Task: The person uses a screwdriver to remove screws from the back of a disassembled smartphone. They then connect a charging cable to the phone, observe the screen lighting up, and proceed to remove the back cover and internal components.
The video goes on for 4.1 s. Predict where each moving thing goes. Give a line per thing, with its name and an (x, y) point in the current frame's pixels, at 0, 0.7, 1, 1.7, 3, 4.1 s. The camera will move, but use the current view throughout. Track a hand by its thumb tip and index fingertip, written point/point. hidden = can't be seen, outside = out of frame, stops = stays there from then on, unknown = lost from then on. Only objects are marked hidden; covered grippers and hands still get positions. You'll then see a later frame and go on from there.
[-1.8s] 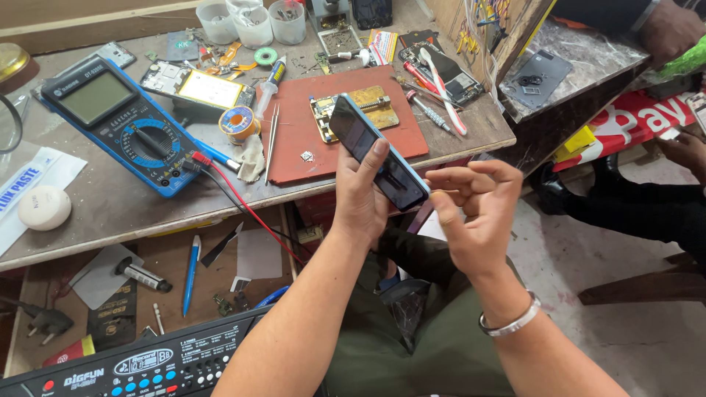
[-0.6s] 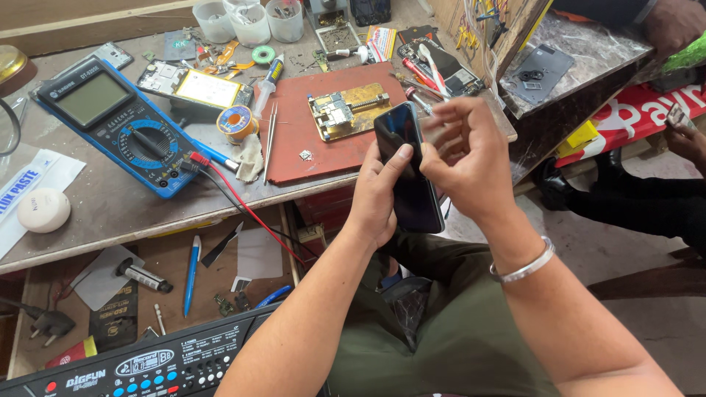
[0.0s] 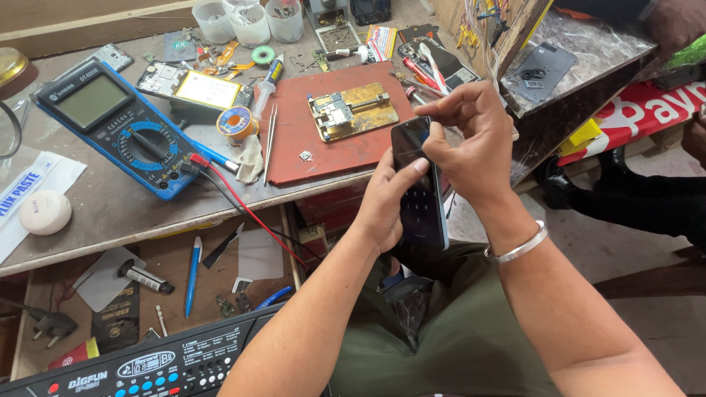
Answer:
smartphone with white battery: (419, 184) (416, 182) (433, 190) (447, 204) (385, 165) (385, 179)
left hand: (420, 163)/(422, 143) (444, 190)/(415, 138) (455, 218)/(429, 144) (458, 239)/(444, 164) (391, 158)/(372, 126) (377, 155)/(374, 125)
right hand: (429, 127)/(444, 103) (439, 118)/(444, 106) (461, 149)/(447, 111) (456, 160)/(441, 158) (433, 206)/(443, 159) (415, 223)/(418, 168)

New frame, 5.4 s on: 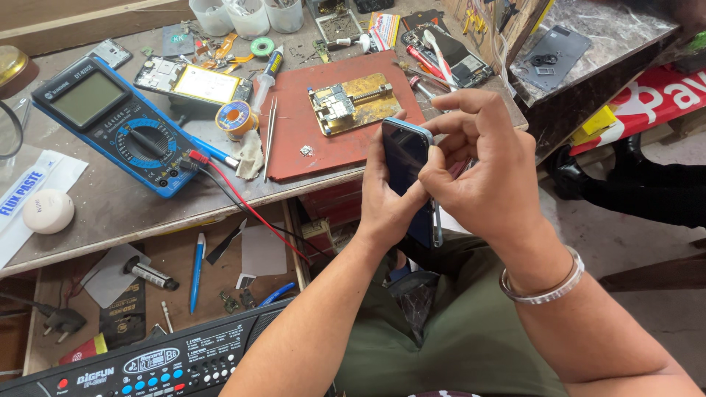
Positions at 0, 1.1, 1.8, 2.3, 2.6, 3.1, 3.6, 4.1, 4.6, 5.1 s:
smartphone with white battery: (410, 182) (406, 194) (387, 176) (389, 172) (388, 171) (395, 176) (399, 177) (398, 176) (401, 176) (394, 175)
blue phone back frame: hidden hidden (386, 173) (391, 168) (389, 167) (396, 172) (398, 172) (397, 171) (401, 171) (395, 169)
left hand: (436, 177)/(400, 114) (391, 159)/(431, 165) (348, 139)/(405, 116) (349, 139)/(416, 132) (347, 140)/(417, 128) (358, 141)/(418, 121) (363, 142)/(412, 137) (361, 139)/(410, 137) (367, 139)/(418, 139) (356, 143)/(411, 139)
right hand: (434, 150)/(446, 102) (426, 132)/(450, 86) (412, 250)/(398, 220) (414, 245)/(400, 229) (412, 240)/(397, 221) (408, 181)/(404, 160) (400, 156)/(394, 145) (392, 157)/(390, 145) (397, 155)/(393, 143) (412, 166)/(421, 153)

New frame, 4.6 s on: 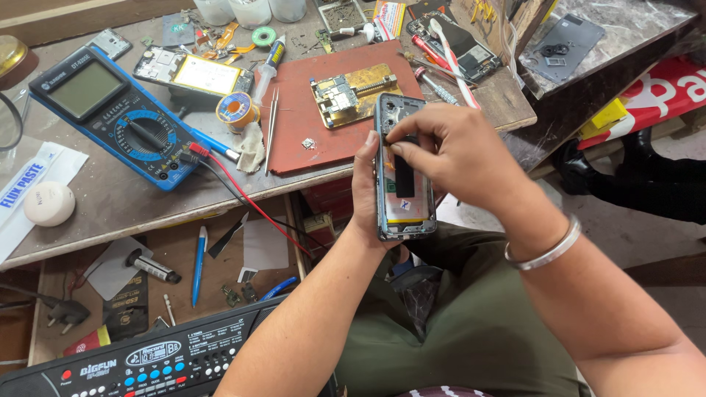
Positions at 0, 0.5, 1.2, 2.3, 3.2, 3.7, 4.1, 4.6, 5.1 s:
smartphone with white battery: (405, 170) (397, 169) (393, 176) (397, 178) (404, 186) (407, 185) (412, 187) (415, 190) (417, 196)
blue phone back frame: (405, 165) (399, 163) (417, 159) (558, 50) (568, 41) stops
left hand: (370, 132)/(423, 132) (359, 136)/(415, 132) (359, 135)/(424, 138) (360, 135)/(420, 114) (374, 146)/(436, 130) (377, 141)/(438, 125) (383, 144)/(438, 138) (391, 151)/(436, 154) (392, 154)/(442, 166)
right hand: (401, 149)/(397, 136) (416, 160)/(426, 147) (429, 244)/(418, 226) (537, 61)/(533, 40) (433, 175)/(437, 160) (434, 170)/(436, 156) (439, 169)/(440, 156) (440, 172)/(442, 164) (448, 180)/(453, 173)

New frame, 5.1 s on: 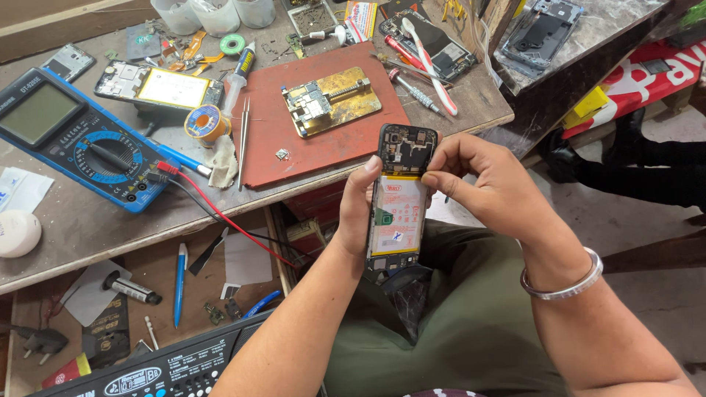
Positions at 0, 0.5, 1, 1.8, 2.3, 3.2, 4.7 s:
smartphone with white battery: (399, 198) (380, 182) (383, 151) (374, 144) (375, 139) (390, 133) (376, 120)
left hand: (371, 158)/(423, 167) (334, 142)/(401, 137) (327, 142)/(409, 127) (328, 142)/(395, 117) (330, 138)/(395, 113) (348, 128)/(408, 102) (353, 115)/(387, 97)
right hand: (430, 181)/(434, 174) (438, 187)/(432, 180) (431, 199)/(416, 189) (421, 222)/(417, 221) (388, 225)/(394, 237) (417, 254)/(413, 243) (392, 83)/(399, 66)

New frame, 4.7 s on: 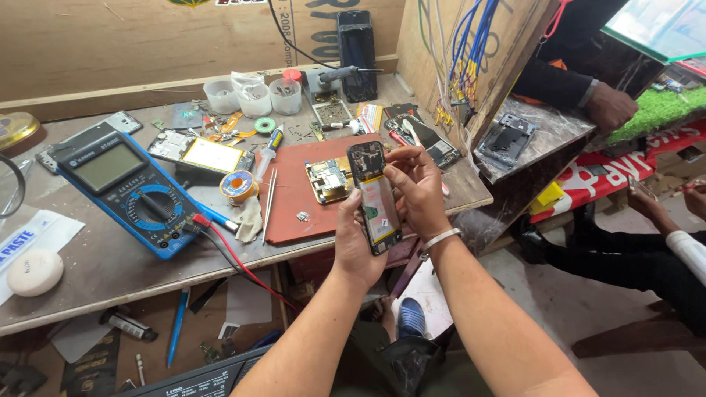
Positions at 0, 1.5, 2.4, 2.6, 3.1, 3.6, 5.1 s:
smartphone with white battery: (375, 197) (377, 201) (372, 204) stops
left hand: (357, 191)/(386, 180) (354, 193)/(389, 181) (350, 198)/(384, 185) (351, 199)/(385, 186) (347, 203)/(387, 193) stops
right hand: (389, 169)/(395, 156) (404, 169)/(405, 157) (403, 174)/(401, 164) (397, 180)/(400, 166) (394, 184)/(399, 175) (394, 186)/(399, 178) (389, 182)/(397, 166)

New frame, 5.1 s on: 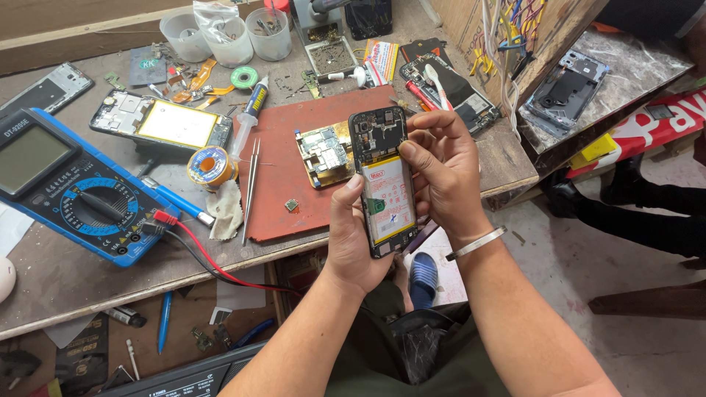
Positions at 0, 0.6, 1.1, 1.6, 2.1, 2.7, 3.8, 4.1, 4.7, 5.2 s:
smartphone with white battery: (384, 182) (389, 183) (379, 178) (372, 172) (380, 169) (371, 170) (369, 180) (368, 176) (378, 180) (385, 183)
left hand: (353, 177)/(406, 164) (357, 173)/(407, 164) (349, 173)/(400, 162) (352, 164)/(387, 150) (358, 160)/(392, 143) (349, 162)/(383, 148) (345, 169)/(385, 156) (330, 166)/(371, 150) (341, 173)/(390, 161) (349, 177)/(398, 164)
right hand: (408, 147)/(419, 125) (408, 147)/(436, 126) (399, 142)/(412, 129) (383, 145)/(385, 136) (392, 141)/(395, 135) (384, 147)/(382, 139) (384, 154)/(389, 146) (384, 157)/(382, 142) (398, 163)/(415, 133) (406, 157)/(426, 136)

